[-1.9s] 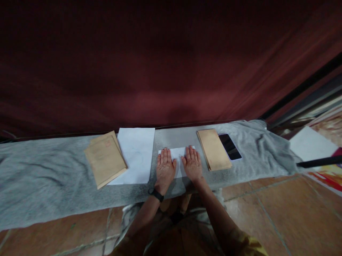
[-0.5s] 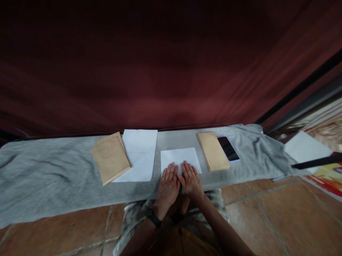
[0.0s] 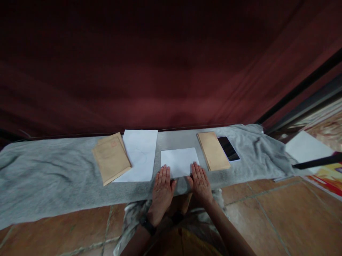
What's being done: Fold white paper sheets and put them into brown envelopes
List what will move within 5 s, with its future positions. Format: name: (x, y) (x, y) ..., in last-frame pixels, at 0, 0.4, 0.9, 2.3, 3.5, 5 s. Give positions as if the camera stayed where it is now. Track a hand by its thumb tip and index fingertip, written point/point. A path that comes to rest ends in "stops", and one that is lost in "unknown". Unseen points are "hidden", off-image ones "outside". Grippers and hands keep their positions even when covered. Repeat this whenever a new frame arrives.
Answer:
left hand: (173, 181)/(169, 168) (180, 177)/(176, 164) (185, 172)/(183, 160) (176, 162)/(173, 152) (175, 171)/(171, 159) (172, 174)/(167, 163)
right hand: (189, 178)/(192, 165) (190, 178)/(194, 166) (191, 178)/(194, 166) (182, 157)/(183, 148) (188, 160)/(192, 151) (192, 176)/(197, 164)

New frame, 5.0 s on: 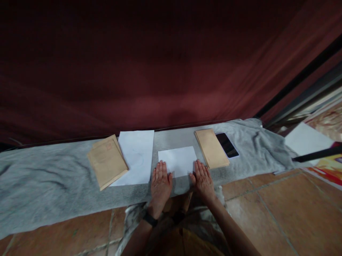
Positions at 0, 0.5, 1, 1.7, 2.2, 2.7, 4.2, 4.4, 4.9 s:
left hand: (170, 174)/(165, 163) (168, 175)/(163, 164) (178, 178)/(179, 165) (172, 177)/(167, 165) (169, 177)/(164, 166) (177, 171)/(178, 158) (173, 166)/(168, 155) (176, 164)/(175, 152) (175, 159)/(174, 149)
right hand: (191, 175)/(195, 163) (193, 175)/(197, 162) (177, 177)/(176, 164) (186, 173)/(188, 161) (190, 173)/(194, 161) (178, 166)/(178, 157) (186, 161)/(189, 151) (179, 160)/(180, 151) (179, 157)/(180, 149)

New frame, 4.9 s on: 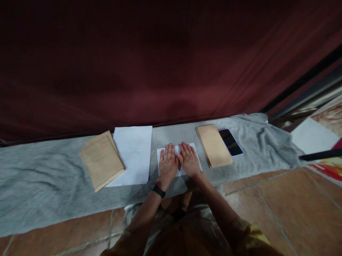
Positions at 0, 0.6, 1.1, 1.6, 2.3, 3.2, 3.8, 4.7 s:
folded white paper sheet: (178, 160) (178, 160) (177, 165) (176, 172) (175, 170) (180, 157) stops
left hand: (175, 157)/(173, 147) (167, 154)/(167, 147) (167, 155)/(166, 151) (162, 163)/(163, 161) (158, 154)/(164, 157) (166, 162)/(162, 149) (178, 169)/(180, 156) (175, 170)/(170, 159)
right hand: (179, 155)/(180, 146) (185, 158)/(189, 148) (187, 163)/(188, 152) (187, 179)/(183, 167) (186, 178)/(183, 164) (197, 165)/(201, 155) (187, 169)/(186, 158) (190, 171)/(194, 158)

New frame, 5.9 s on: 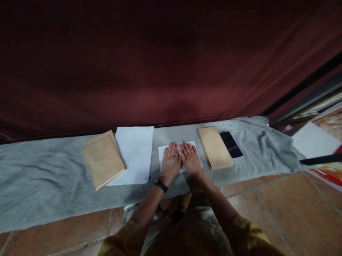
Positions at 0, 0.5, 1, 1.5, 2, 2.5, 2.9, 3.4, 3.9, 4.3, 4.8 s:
left hand: (178, 156)/(177, 146) (176, 158)/(170, 147) (175, 164)/(168, 153) (177, 167)/(175, 155) (184, 175)/(186, 162) (184, 172)/(187, 160) (183, 159)/(184, 148) (182, 162)/(181, 151) (185, 187)/(186, 173) stops
right hand: (181, 154)/(181, 145) (184, 152)/(189, 143) (189, 161)/(195, 149) (188, 174)/(186, 162) (187, 175)/(186, 163) (187, 181)/(184, 170) (187, 183)/(182, 173) (189, 180)/(185, 170) (193, 164)/(196, 153) (196, 157)/(198, 152) (195, 158)/(199, 161)

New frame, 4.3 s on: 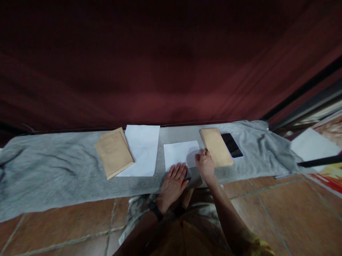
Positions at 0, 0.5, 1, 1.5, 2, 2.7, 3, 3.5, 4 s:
left hand: (188, 181)/(188, 169) (188, 181)/(188, 169) (187, 173)/(188, 162) (176, 170)/(178, 167) (174, 164)/(166, 151) (183, 168)/(183, 156) (181, 165)/(178, 154) (178, 164)/(173, 153) (195, 157)/(190, 146)
right hand: (198, 155)/(201, 150) (198, 156)/(201, 159) (200, 166)/(199, 166) (198, 172)/(197, 166) (193, 162)/(192, 157) (186, 162)/(185, 155) (184, 163)/(185, 152) (190, 162)/(193, 151) (194, 162)/(192, 152)

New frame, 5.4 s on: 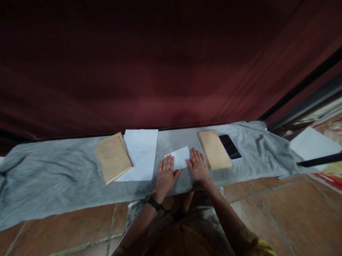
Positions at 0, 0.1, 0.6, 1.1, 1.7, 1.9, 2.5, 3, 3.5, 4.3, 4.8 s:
folded white paper sheet: (178, 159) (179, 158) (179, 159) (185, 166) (182, 163) stops
left hand: (178, 170)/(174, 158) (176, 171)/(173, 160) (171, 171)/(176, 166) (172, 164)/(173, 169) (182, 166)/(182, 157) (186, 169)/(185, 158) (180, 171)/(176, 159) (177, 171)/(172, 160) (176, 171)/(172, 160) (183, 169)/(176, 158) (176, 172)/(171, 161)
right hand: (188, 161)/(190, 151) (190, 162)/(191, 152) (195, 162)/(192, 153) (198, 166)/(194, 161) (194, 165)/(194, 161) (193, 164)/(194, 158) (187, 167)/(189, 156) stops

